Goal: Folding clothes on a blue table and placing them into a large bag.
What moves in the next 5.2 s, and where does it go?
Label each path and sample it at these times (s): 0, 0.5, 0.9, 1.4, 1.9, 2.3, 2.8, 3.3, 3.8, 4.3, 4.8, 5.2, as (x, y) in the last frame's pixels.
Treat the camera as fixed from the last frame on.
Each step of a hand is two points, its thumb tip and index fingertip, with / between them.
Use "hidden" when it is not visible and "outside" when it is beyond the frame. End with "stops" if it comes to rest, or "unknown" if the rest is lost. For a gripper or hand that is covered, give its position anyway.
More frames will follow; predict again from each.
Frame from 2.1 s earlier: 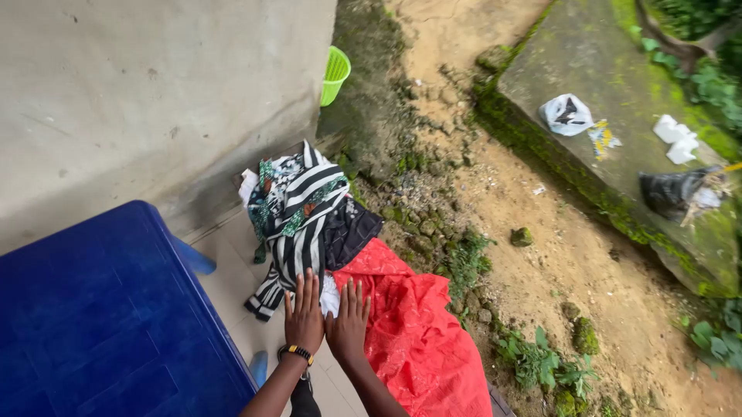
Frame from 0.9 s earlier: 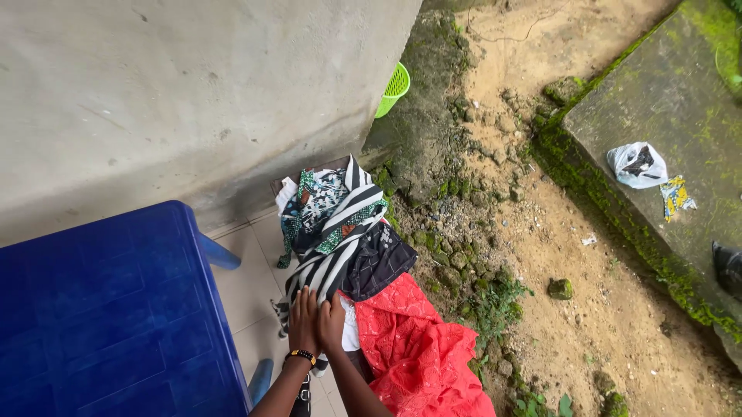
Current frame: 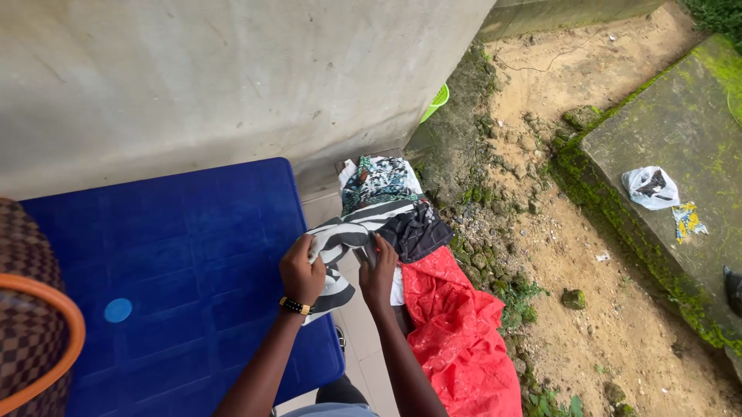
black and white striped shirt: (342, 241) (264, 290) (195, 322) (203, 333) (221, 327) (214, 331) (196, 324) (211, 326) (222, 320) (209, 315) (203, 332) (217, 322)
left hand: (313, 248)/(315, 244) (196, 298)/(206, 295) (65, 385)/(67, 373) outside (125, 371)/(99, 354) (169, 343)/(155, 324) (211, 380)/(203, 363) (170, 300)/(173, 300) (189, 321)/(181, 320) (119, 312)/(136, 320) (64, 307)/(83, 329) (46, 313)/(75, 311)
right hand: (367, 264)/(378, 236) (314, 250)/(306, 233) (236, 253)/(214, 235) (203, 287)/(181, 267) (273, 245)/(262, 232) (257, 226)/(251, 225) (190, 200)/(182, 198) (201, 238)/(198, 222) (232, 320)/(232, 337) (281, 282)/(273, 281) (294, 295)/(299, 271) (349, 276)/(338, 257)

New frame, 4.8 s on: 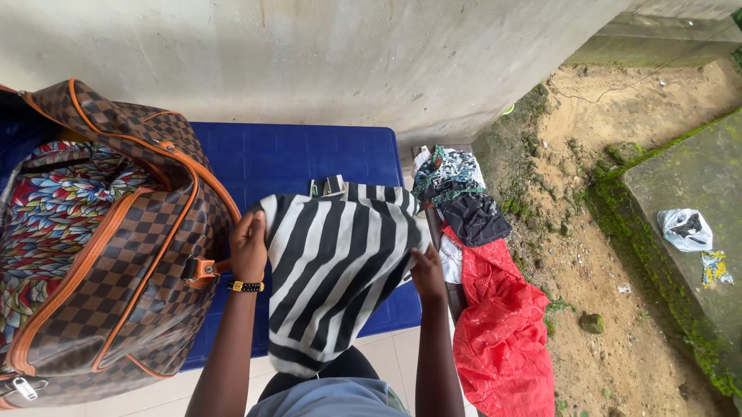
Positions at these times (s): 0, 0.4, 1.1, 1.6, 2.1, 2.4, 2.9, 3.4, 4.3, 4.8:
black and white striped shirt: (336, 264) (351, 258) (347, 258) (345, 259) (353, 238) (346, 233) (344, 212) (333, 192) (321, 183) (326, 187)
left hand: (261, 212)/(264, 236) (243, 215)/(256, 220) (304, 309)/(292, 295) (280, 248)/(271, 257) (214, 220)/(218, 237) (201, 201)/(205, 196) (244, 192)/(236, 198) (270, 172)/(255, 161) (313, 211)/(309, 208) (329, 187)/(316, 187)
right hand: (412, 249)/(413, 231) (469, 239)/(453, 224) (397, 299)/(392, 293) (435, 253)/(435, 258) (499, 229)/(509, 221) (502, 216)/(518, 206) (467, 191)/(468, 169) (394, 176)/(397, 150) (360, 210)/(359, 203) (371, 190)/(369, 179)

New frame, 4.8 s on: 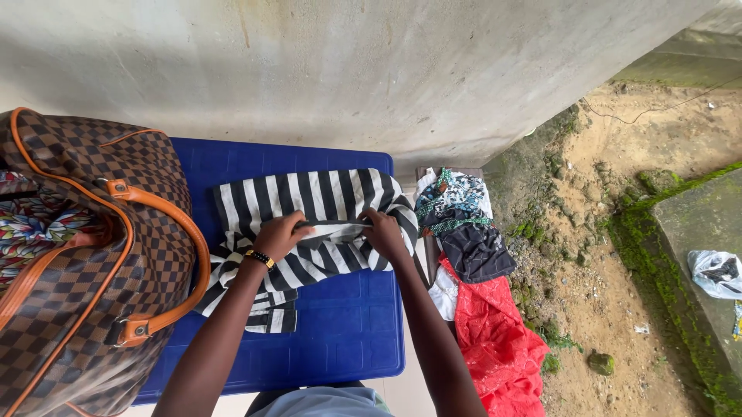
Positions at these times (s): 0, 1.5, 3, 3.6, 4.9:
black and white striped shirt: (313, 226) (336, 175) (305, 268) (309, 261) (303, 268)
left hand: (315, 228)/(302, 227) (270, 55)/(284, 53) (219, 393)/(227, 380) (335, 364)/(346, 328) (347, 335)/(344, 315)
right hand: (362, 230)/(361, 218) (403, 78)/(400, 75) (359, 368)/(353, 356) (422, 299)/(422, 311) (336, 322)/(317, 309)

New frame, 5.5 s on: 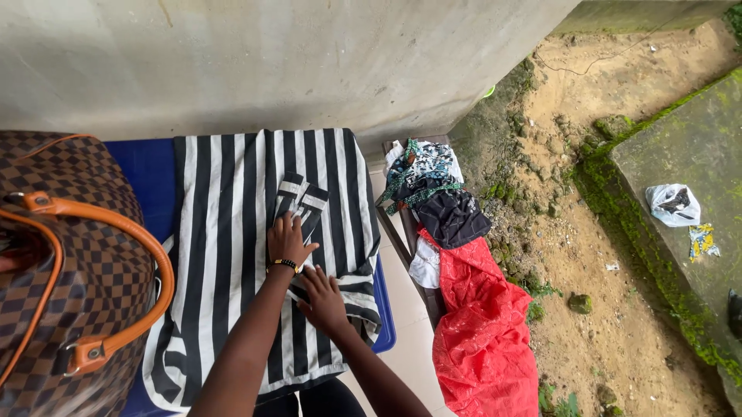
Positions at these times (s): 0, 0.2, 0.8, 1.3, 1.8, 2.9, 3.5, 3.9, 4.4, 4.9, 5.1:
black and white striped shirt: (269, 257) (275, 257) (274, 262) (279, 258) (279, 256) (278, 254) (284, 259) (289, 256) (283, 258) (273, 258) (273, 258)
left hand: (314, 242)/(298, 216) (306, 235)/(298, 222) (227, 228)/(219, 226) (228, 239)/(223, 233) (213, 228)/(206, 221) (212, 212)/(211, 204) (205, 210)/(204, 203) (217, 224)/(207, 218) (226, 238)/(206, 222) (273, 289)/(268, 267) (233, 317)/(225, 297)
right hand: (300, 303)/(302, 275) (302, 316)/(301, 286) (346, 309)/(327, 287) (388, 317)/(381, 292) (370, 288)/(366, 267) (390, 312)/(382, 297) (393, 332)/(403, 340) (395, 359)/(391, 353) (367, 338)/(366, 321) (309, 320)/(314, 288) (249, 337)/(241, 306)

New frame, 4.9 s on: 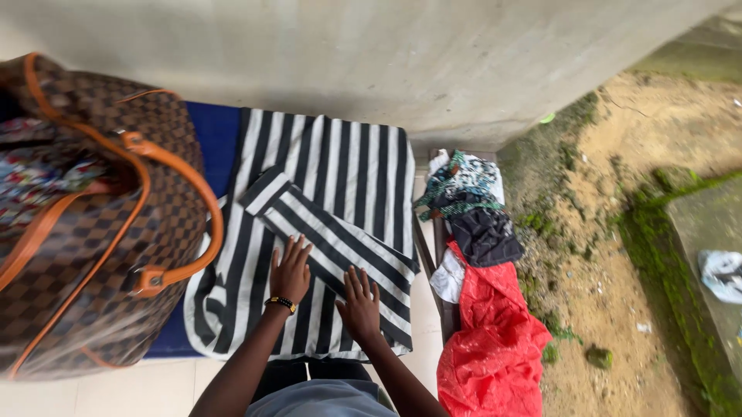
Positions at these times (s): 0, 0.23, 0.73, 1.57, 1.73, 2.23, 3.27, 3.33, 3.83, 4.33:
left hand: (305, 265)/(305, 243) (265, 282)/(261, 262) (217, 301)/(189, 299) (259, 315)/(254, 298) (276, 321)/(274, 302) (269, 322)/(271, 310) (270, 297)/(277, 279) (273, 296)/(281, 280) (275, 281)/(275, 273) (238, 283)/(230, 245)
right hand: (333, 303)/(344, 273) (276, 304)/(275, 273) (220, 293)/(208, 280) (257, 222)/(256, 224) (259, 225)/(256, 224) (219, 273)/(231, 267) (251, 266)/(267, 252) (252, 275)/(267, 252) (302, 237)/(294, 226) (393, 214)/(376, 213)

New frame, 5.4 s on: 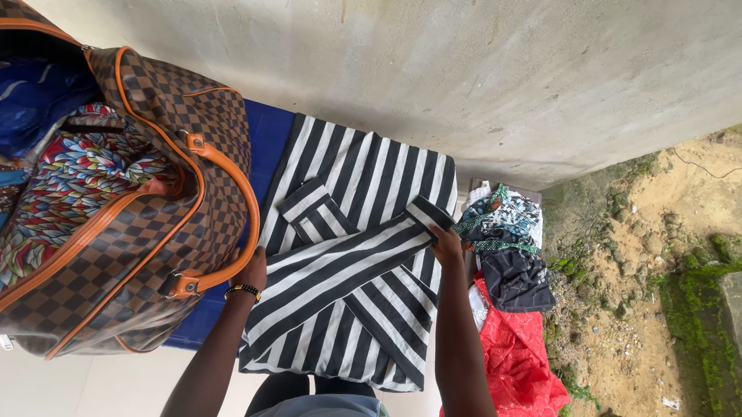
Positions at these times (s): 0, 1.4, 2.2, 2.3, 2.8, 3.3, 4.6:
black and white striped shirt: (350, 253) (351, 255) (348, 256) (350, 257) (334, 261) (331, 259) (332, 255)
left hand: (259, 257)/(259, 254) (281, 296)/(274, 270) (352, 298)/(356, 269) (353, 302)/(358, 273) (379, 370)/(368, 328) (363, 347)/(354, 323) (321, 343)/(321, 340)
right hand: (434, 223)/(434, 218) (372, 295)/(394, 273) (427, 314)/(431, 315) (424, 308)/(430, 303) (370, 291)/(393, 264) (336, 291)/(358, 258) (388, 241)/(403, 230)

